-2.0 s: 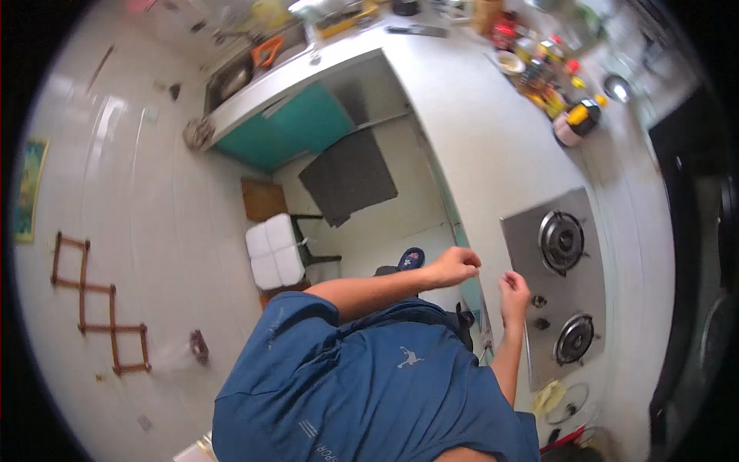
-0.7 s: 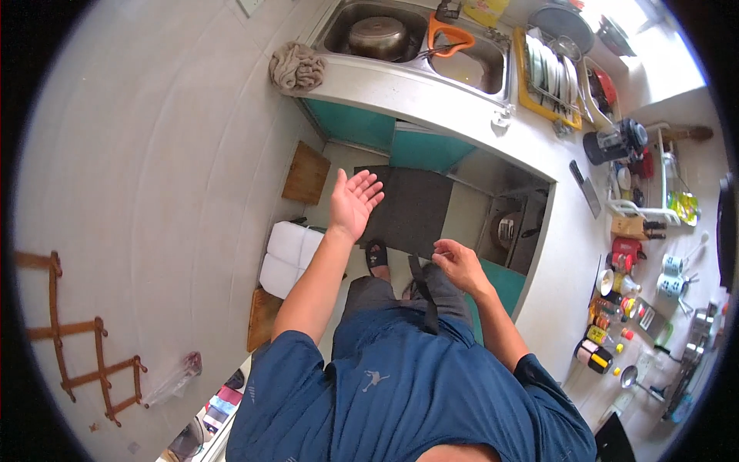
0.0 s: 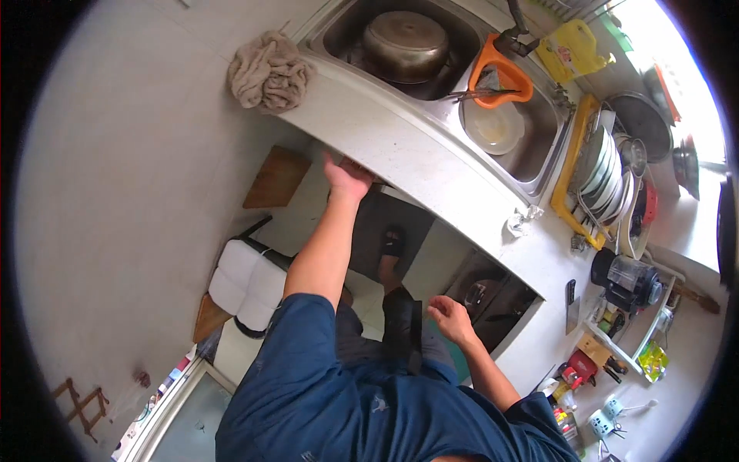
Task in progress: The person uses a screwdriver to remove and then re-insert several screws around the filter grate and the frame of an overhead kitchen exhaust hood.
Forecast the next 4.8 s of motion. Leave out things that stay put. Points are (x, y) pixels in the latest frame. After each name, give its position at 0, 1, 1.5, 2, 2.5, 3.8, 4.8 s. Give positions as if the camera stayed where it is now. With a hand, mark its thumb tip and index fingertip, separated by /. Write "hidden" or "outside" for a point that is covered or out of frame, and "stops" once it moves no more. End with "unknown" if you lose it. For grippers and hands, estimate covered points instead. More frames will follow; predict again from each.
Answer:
teal cabinet door: (346, 162) (327, 151) (284, 160) (272, 161) (264, 170) (258, 164) (270, 163)
crumpled white and yellow bag: hidden hidden (331, 141) (331, 141) (339, 138) (342, 183) (342, 183)
left hand: (324, 149)/(360, 142) (330, 177)/(330, 179) (261, 197)/(259, 196) (245, 192)/(243, 190) (241, 201)/(237, 198) (234, 198)/(233, 192) (264, 213)/(257, 207)
right hand: (431, 310)/(433, 303) (407, 304)/(408, 297) (359, 242)/(362, 232) (361, 141)/(366, 115) (369, 157)/(368, 135) (384, 109)/(387, 106) (353, 162)/(358, 157)

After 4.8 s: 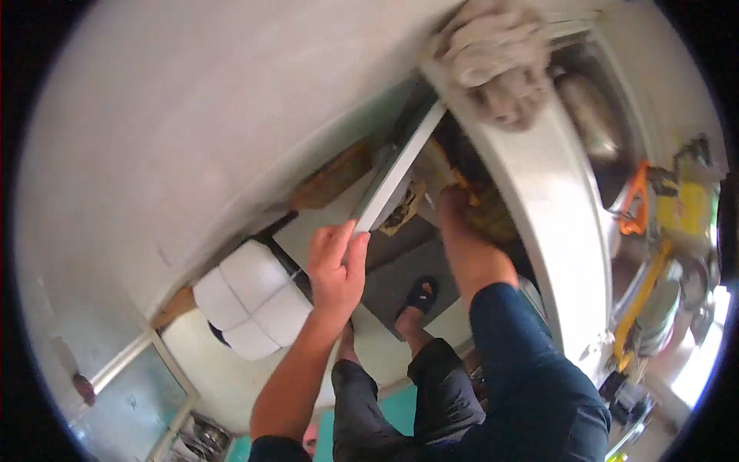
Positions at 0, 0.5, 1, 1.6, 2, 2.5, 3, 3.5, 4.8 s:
black and yellow screwdriver: hidden (377, 408) outside outside hidden hidden hidden hidden hidden
teal cabinet door: (393, 164) (426, 199) (426, 199) (426, 199) (426, 199) hidden hidden hidden hidden
left hand: (363, 239)/(355, 225) (396, 406)/(415, 395) outside outside unknown
right hand: (441, 196)/(447, 193) (399, 411)/(401, 407) outside outside unknown

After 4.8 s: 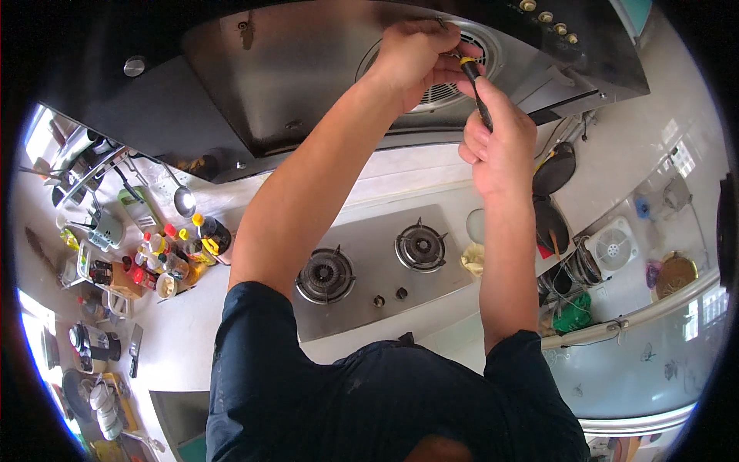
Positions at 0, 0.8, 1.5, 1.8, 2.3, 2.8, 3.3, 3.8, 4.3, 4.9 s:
black and yellow screwdriver: (473, 76) (483, 72) (483, 69) (488, 68) (485, 68) (490, 69) (487, 66) (483, 73) (450, 69) (434, 58)
left hand: (456, 31)/(465, 42) (473, 42)/(478, 47) (462, 33)/(476, 41) (458, 30)/(471, 38) (456, 28)/(468, 36) (460, 27)/(465, 35) (465, 33)/(472, 45) (460, 28)/(471, 32) (432, 22)/(452, 25) (416, 20)/(440, 20)
right hand: (485, 81)/(463, 90) (476, 89)/(493, 79) (485, 88)/(500, 82) (485, 81)/(507, 72) (485, 84)/(502, 80) (485, 82)/(516, 67) (487, 76)/(514, 57) (519, 90)/(540, 77) (640, 420)/(605, 392) (653, 415)/(616, 403)

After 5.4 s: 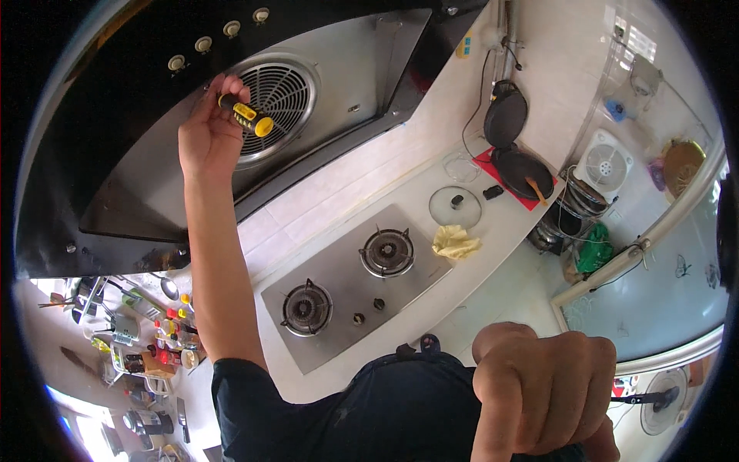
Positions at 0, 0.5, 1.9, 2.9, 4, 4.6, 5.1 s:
black and yellow screwdriver: (242, 113) (266, 105) (253, 96) (244, 108) (246, 114) stops
left hand: (207, 95)/(223, 79) (221, 87)/(235, 76) (215, 88)/(232, 74) (215, 87)/(233, 72) stops
right hand: (613, 455)/(566, 414) (289, 160)/(306, 139) (240, 120)/(261, 82) (226, 128)/(240, 97) (217, 134)/(231, 106) (225, 135)/(236, 106) (225, 133)/(232, 109)

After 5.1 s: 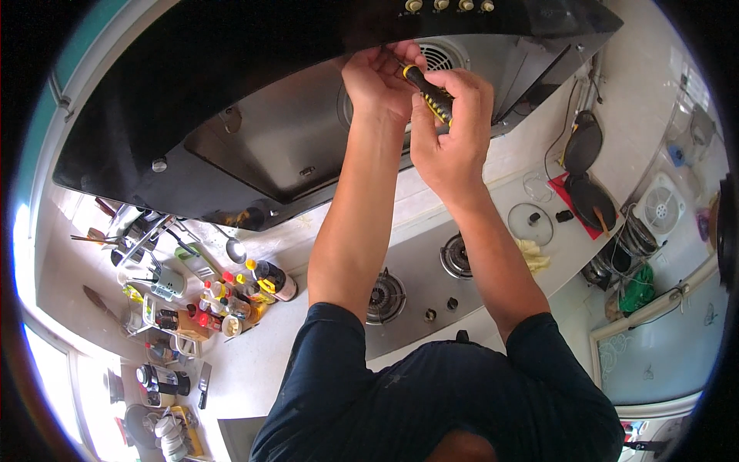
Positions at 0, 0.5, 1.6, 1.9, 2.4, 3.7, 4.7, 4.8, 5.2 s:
black and yellow screwdriver: (423, 84) (421, 85) (421, 86) (423, 91) (421, 85) (394, 94) (460, 126) (468, 136) (498, 171)
left hand: (371, 47)/(397, 41) (370, 47)/(392, 41) (372, 46)/(398, 39) (371, 47)/(390, 45) (371, 50)/(393, 44) (361, 43)/(377, 41) (372, 47)/(380, 51) (371, 48)/(378, 51) (402, 118)/(411, 125)
right hand: (418, 94)/(438, 74) (419, 96)/(437, 78) (419, 100)/(438, 78) (416, 97)/(434, 79) (419, 99)/(437, 79) (415, 101)/(440, 83) (468, 134)/(479, 129) (476, 144)/(487, 139) (507, 182)/(518, 179)

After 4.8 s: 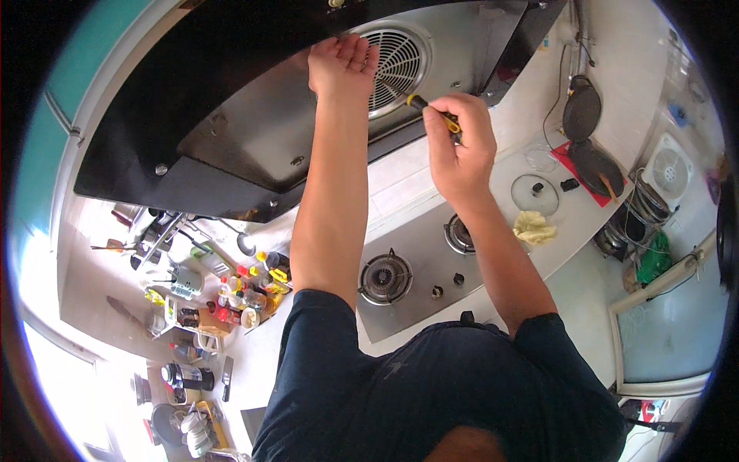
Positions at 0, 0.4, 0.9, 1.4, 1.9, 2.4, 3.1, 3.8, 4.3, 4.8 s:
black and yellow screwdriver: (420, 105) (458, 135) (534, 295) (550, 277) (562, 266) (550, 250) (442, 181) (363, 158) stops
left hand: (333, 42)/(341, 43) (372, 101)/(382, 106) (459, 296)/(459, 302) (507, 245)/(507, 249) (505, 230)/(506, 233) (501, 245)/(504, 248) (416, 160)/(414, 150) (340, 132)/(342, 128) stops
right hand: (431, 112)/(439, 105) (471, 145)/(480, 140) (545, 291)/(544, 292) (560, 273)/(558, 276) (571, 261)/(569, 265) (558, 245)/(557, 248) (467, 196)/(457, 190) (377, 169)/(369, 170) (379, 173)/(369, 171) (379, 176)/(369, 174)

